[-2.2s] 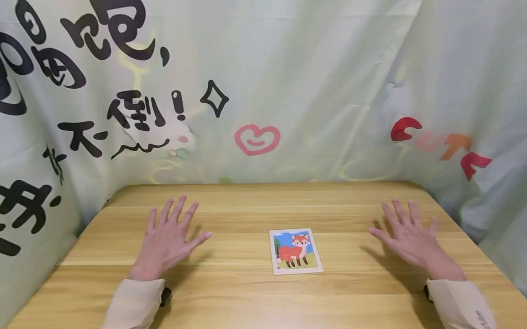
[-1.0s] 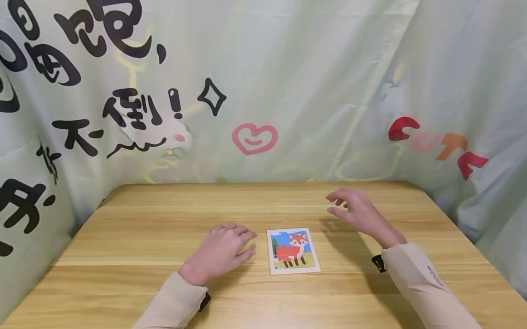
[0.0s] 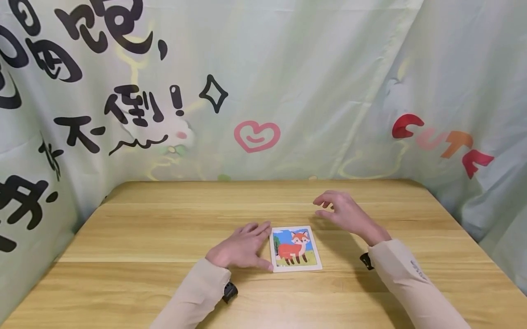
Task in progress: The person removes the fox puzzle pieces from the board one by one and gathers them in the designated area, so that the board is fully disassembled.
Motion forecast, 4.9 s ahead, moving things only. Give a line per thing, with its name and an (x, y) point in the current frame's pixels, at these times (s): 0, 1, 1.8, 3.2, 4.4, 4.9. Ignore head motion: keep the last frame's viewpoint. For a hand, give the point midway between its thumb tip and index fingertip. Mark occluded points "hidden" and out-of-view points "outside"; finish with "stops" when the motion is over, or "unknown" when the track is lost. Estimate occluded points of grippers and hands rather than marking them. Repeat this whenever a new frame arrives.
left hand: (277, 249) (284, 271) (283, 294) stops
right hand: (320, 210) (314, 213) (290, 230) (284, 236) stops

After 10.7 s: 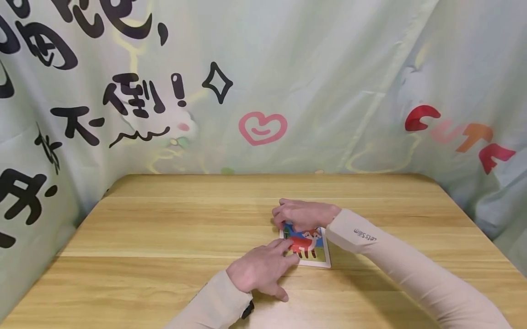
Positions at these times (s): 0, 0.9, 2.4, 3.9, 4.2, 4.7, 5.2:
blue sky and treetop puzzle piece: (288, 228) (289, 227) (294, 220) (345, 213) stops
left hand: (295, 288) (296, 287) (302, 280) stops
right hand: (292, 231) (292, 231) (301, 217) (345, 210) (345, 210) (344, 206) (334, 205)

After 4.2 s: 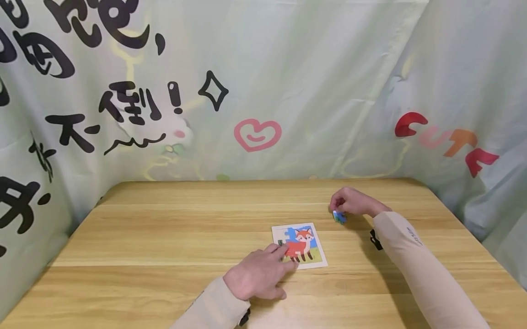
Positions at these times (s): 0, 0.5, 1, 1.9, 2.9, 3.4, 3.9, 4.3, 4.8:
right hand: (339, 213) (338, 209) (329, 209) (306, 224) (300, 236) stops

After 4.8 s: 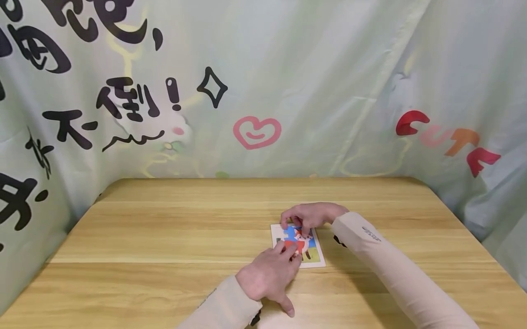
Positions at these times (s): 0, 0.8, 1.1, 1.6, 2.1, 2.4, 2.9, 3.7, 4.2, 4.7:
blue sky and fox ear puzzle piece: (292, 232) (292, 231) (291, 231) (293, 227) (294, 222) (299, 220) (313, 215) (339, 211) (349, 213) (353, 215)
right hand: (300, 235) (301, 234) (302, 232) (300, 231) (301, 227) (306, 223) (322, 217) (348, 212) (362, 213) (365, 216)

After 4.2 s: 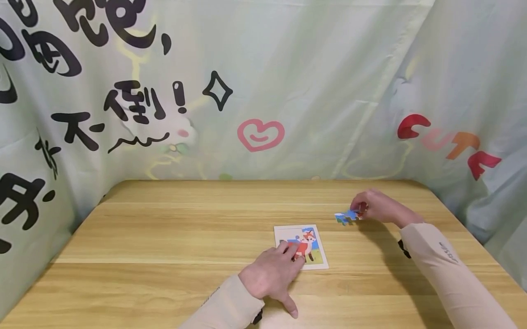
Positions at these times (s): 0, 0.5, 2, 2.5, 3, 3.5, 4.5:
right hand: (364, 215) (367, 218) (342, 212) (321, 222) (313, 232) stops

